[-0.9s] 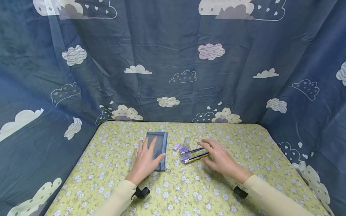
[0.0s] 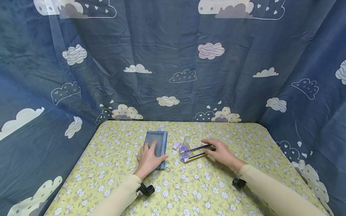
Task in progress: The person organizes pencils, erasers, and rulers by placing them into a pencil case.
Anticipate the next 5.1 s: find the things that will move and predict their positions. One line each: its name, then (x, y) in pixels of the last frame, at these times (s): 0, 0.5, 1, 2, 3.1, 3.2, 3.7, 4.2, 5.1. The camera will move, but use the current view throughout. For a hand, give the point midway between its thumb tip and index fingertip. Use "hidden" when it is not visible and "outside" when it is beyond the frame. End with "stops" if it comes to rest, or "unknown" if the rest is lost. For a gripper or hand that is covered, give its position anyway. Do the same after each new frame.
dark blue pencil: (196, 149) (196, 149) (196, 149) (196, 149) (198, 150) (199, 150) (202, 150) (204, 147) (200, 143)
left hand: (167, 146) (168, 148) (168, 147) (162, 144) (159, 143) stops
right hand: (207, 146) (207, 146) (207, 146) (205, 147) (211, 148) (211, 147) (214, 148) (216, 147) (209, 145)

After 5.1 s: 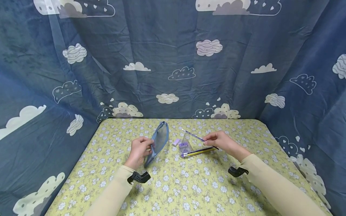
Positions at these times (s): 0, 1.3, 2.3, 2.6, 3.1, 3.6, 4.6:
blue mesh pencil case: (158, 142) (163, 145) (163, 146) (164, 146) stops
dark blue pencil: (199, 139) (188, 145) (180, 148) (178, 146) (175, 143) (173, 142) (171, 143)
left hand: (158, 141) (163, 143) (163, 143) (164, 143) (167, 143) (168, 143) (169, 145)
right hand: (208, 141) (196, 149) (186, 149) (184, 146) (181, 143) (179, 141) (176, 141)

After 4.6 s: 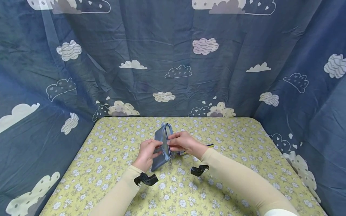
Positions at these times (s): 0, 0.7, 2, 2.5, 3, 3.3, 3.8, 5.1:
right hand: (173, 140) (172, 140) (184, 130) (190, 131) (192, 133) (190, 134) (189, 135) (191, 130)

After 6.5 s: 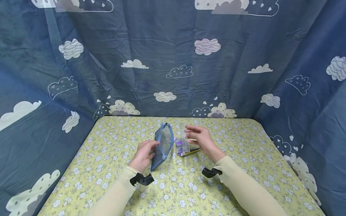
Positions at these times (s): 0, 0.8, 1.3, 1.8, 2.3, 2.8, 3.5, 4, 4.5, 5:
clear plastic ruler: (184, 141) (177, 142) (172, 141) (169, 141) (166, 140) (165, 140) hidden hidden hidden hidden
right hand: (192, 129) (183, 130) (178, 130) (176, 130) (173, 131) (172, 131) (175, 129) (179, 127) (185, 128) (192, 133)

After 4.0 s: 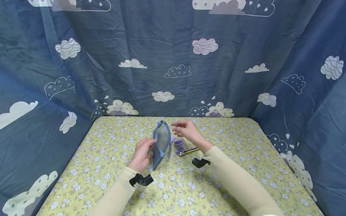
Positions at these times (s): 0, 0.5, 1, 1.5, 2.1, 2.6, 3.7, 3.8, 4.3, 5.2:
dark blue pencil: (192, 149) (192, 149) (192, 149) (192, 149) (192, 149) (192, 149) (201, 152) (202, 152) (204, 150) (207, 148)
right hand: (178, 126) (184, 128) (190, 132) (194, 137) (198, 144) (199, 146) (199, 150) (199, 150) (200, 147) (199, 144)

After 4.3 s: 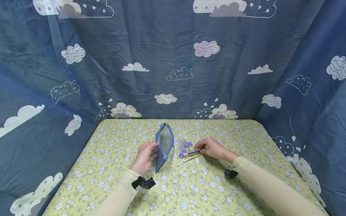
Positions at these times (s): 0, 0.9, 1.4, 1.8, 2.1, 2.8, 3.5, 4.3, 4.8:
dark blue pencil: (199, 151) (200, 148) (200, 148) (197, 148) (195, 147) (189, 145) (182, 142) (173, 140) (170, 139)
right hand: (202, 149) (202, 146) (200, 143) (198, 140) (196, 138) (192, 136) (184, 132) (175, 132) (172, 132)

